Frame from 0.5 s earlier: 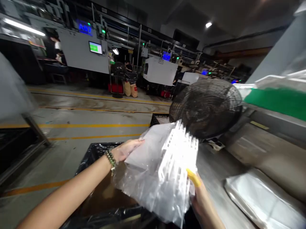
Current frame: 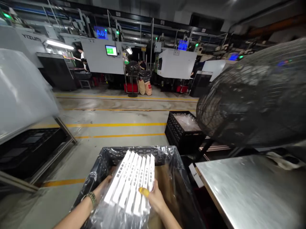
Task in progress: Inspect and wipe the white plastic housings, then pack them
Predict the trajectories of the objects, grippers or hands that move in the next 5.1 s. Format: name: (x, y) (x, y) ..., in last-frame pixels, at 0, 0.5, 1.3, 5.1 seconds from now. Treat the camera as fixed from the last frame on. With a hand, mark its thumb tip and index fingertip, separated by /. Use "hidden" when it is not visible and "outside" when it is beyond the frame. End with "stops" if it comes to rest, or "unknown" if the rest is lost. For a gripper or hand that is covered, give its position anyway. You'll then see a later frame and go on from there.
stack of bagged white housings: (129, 188) (123, 187) (119, 182) hidden
left hand: (121, 171)/(122, 176) (123, 161)/(122, 161) (126, 210)/(130, 179) unknown
right hand: (141, 188)/(147, 176) (132, 196)/(143, 171) (139, 203)/(136, 177) unknown

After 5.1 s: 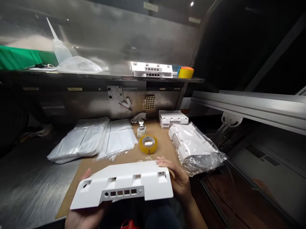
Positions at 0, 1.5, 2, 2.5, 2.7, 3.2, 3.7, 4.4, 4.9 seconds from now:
white plastic housing: (124, 182) (133, 177) (127, 176) (124, 181) (124, 179) (132, 183) (138, 182) (110, 170) (116, 168)
small white wipe: (149, 143) (149, 143) (149, 143) (149, 143) (149, 143) (149, 143) (149, 143) (146, 144) (141, 126)
left hand: (90, 173)/(110, 165) (93, 184)/(106, 172) (74, 200)/(94, 178) (78, 193)/(92, 183) (101, 183)/(101, 178) (109, 195)/(114, 190) (111, 196)/(115, 192) (107, 184)/(106, 176) (118, 182)/(120, 169)
right hand: (165, 172)/(160, 166) (162, 166)/(164, 156) (165, 176)/(163, 169) (165, 175)/(161, 167) (163, 175)/(159, 165) (165, 176)/(163, 170) (164, 180)/(162, 173) (145, 143)/(147, 143) (141, 126)/(142, 125)

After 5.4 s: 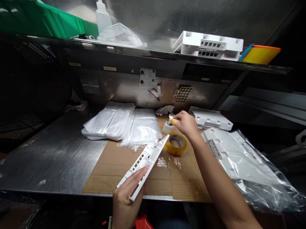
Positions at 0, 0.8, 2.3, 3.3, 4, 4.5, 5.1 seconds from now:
white plastic housing: (144, 165) (152, 169) (175, 169) (150, 176) (131, 182) (131, 192) (141, 200)
small white wipe: (171, 119) (171, 157) (202, 188) outside (183, 184) (189, 174) (184, 157)
left hand: (143, 182)/(149, 170) (147, 186)/(157, 178) (101, 185)/(117, 150) (133, 163)/(156, 151) (95, 174)/(117, 165) (88, 178)/(111, 163) (101, 186)/(114, 164)
right hand: (174, 121)/(172, 121) (175, 165)/(172, 162) (205, 195)/(198, 187) outside (194, 188)/(189, 183) (197, 177)/(192, 175) (193, 163)/(189, 160)

